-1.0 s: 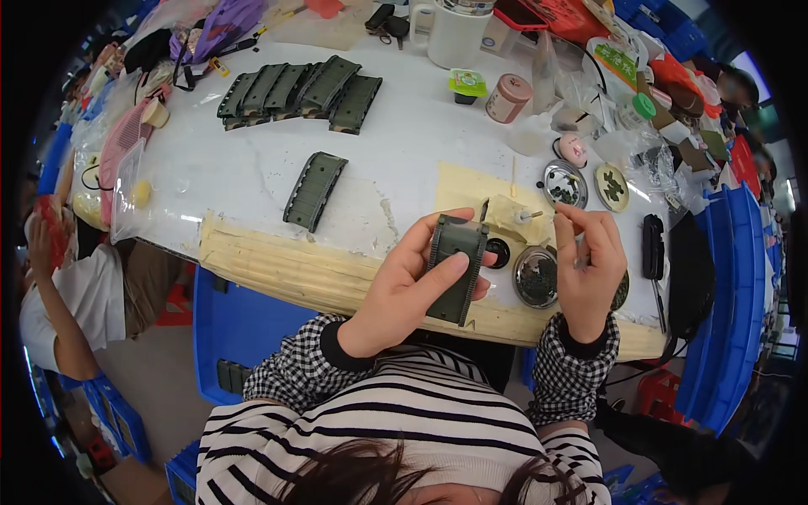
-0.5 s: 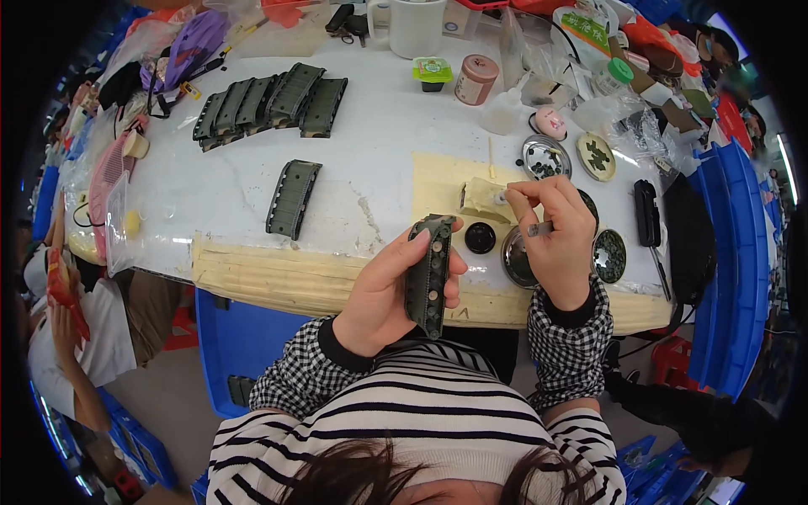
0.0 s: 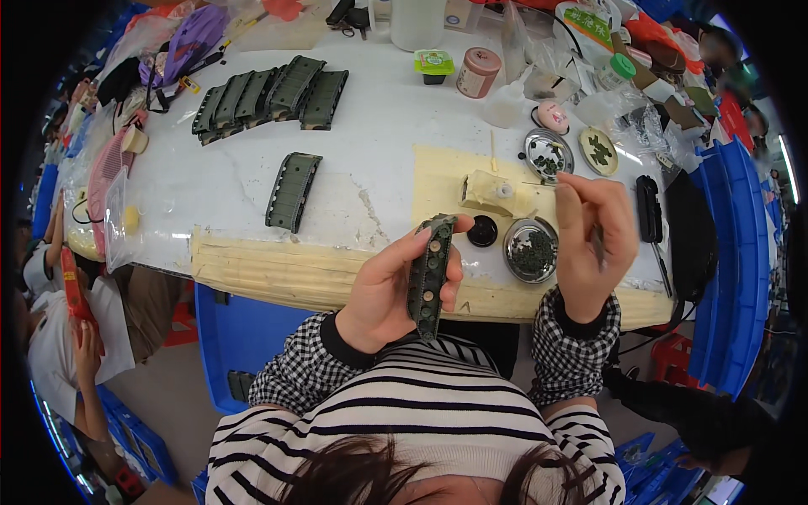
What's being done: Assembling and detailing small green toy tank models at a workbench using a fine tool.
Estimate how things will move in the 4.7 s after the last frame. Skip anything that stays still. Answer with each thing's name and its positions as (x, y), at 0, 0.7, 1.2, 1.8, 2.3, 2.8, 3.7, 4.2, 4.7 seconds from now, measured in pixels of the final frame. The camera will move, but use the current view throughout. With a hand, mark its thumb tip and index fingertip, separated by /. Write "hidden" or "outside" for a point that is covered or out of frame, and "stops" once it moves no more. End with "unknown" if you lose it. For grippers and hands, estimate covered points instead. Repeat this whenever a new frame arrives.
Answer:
green camouflage toy tank hull: (431, 275) (441, 285) (433, 260) (440, 262) (438, 264) (437, 251) (449, 252) (437, 273) (429, 264)
thin wooden glue toothpick: (540, 184) (495, 221) (518, 182) (492, 220) (493, 220) (505, 182) stops
metal tweezers: (597, 246) (582, 263) (566, 226) (566, 269) (577, 259) (535, 221) (511, 314) (489, 333) (501, 312)
left hand: (418, 229)/(465, 220) (430, 236)/(481, 233) (405, 218)/(444, 197) (465, 283)/(440, 195) (464, 282)/(438, 195) (408, 236)/(450, 217) (428, 264)/(449, 228) (439, 278)/(455, 232) (386, 216)/(459, 225)
right hand: (559, 191)/(567, 181) (526, 211)/(517, 205) (536, 181)/(541, 175) (515, 219)/(509, 211) (526, 209)/(519, 203) (524, 188)/(526, 172) (488, 249)/(491, 225) (466, 268)/(449, 233) (442, 288)/(460, 209)

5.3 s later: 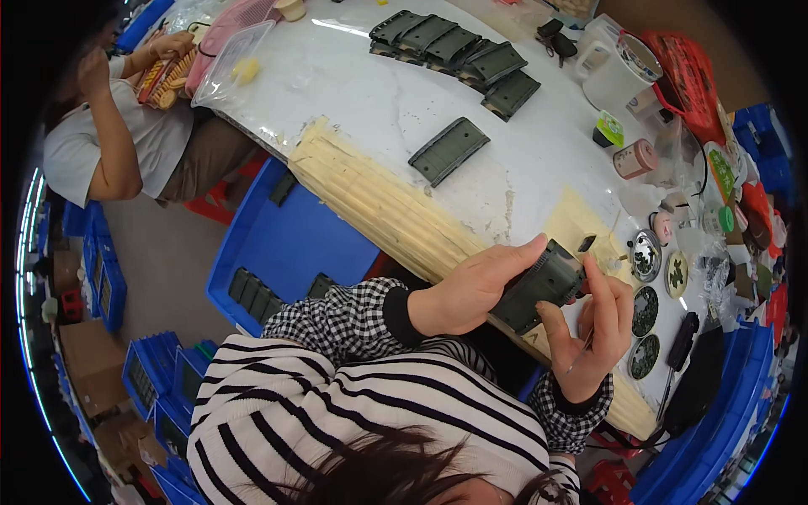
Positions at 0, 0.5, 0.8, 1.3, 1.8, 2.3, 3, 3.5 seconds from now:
green camouflage toy tank hull: (539, 287) (523, 220) (538, 218) (528, 192) (533, 162) (536, 134) stops
metal tweezers: (582, 351) (621, 356) (624, 360) (621, 360) (622, 355) (624, 358) (610, 344) (599, 344)
left hand: (534, 234)/(570, 273) (537, 259)/(524, 205) (534, 245)/(532, 195) (528, 215)/(523, 164) (564, 145)/(556, 115) (317, 26)/(311, 22) (160, 57)/(148, 61) (147, 80)/(144, 75)
right hand: (537, 308)/(590, 257) (601, 302)/(640, 269) (608, 307)/(640, 280) (607, 308)/(637, 281) (610, 312)/(635, 282) (614, 312)/(635, 280) (604, 294)/(618, 262) (587, 286)/(607, 255)

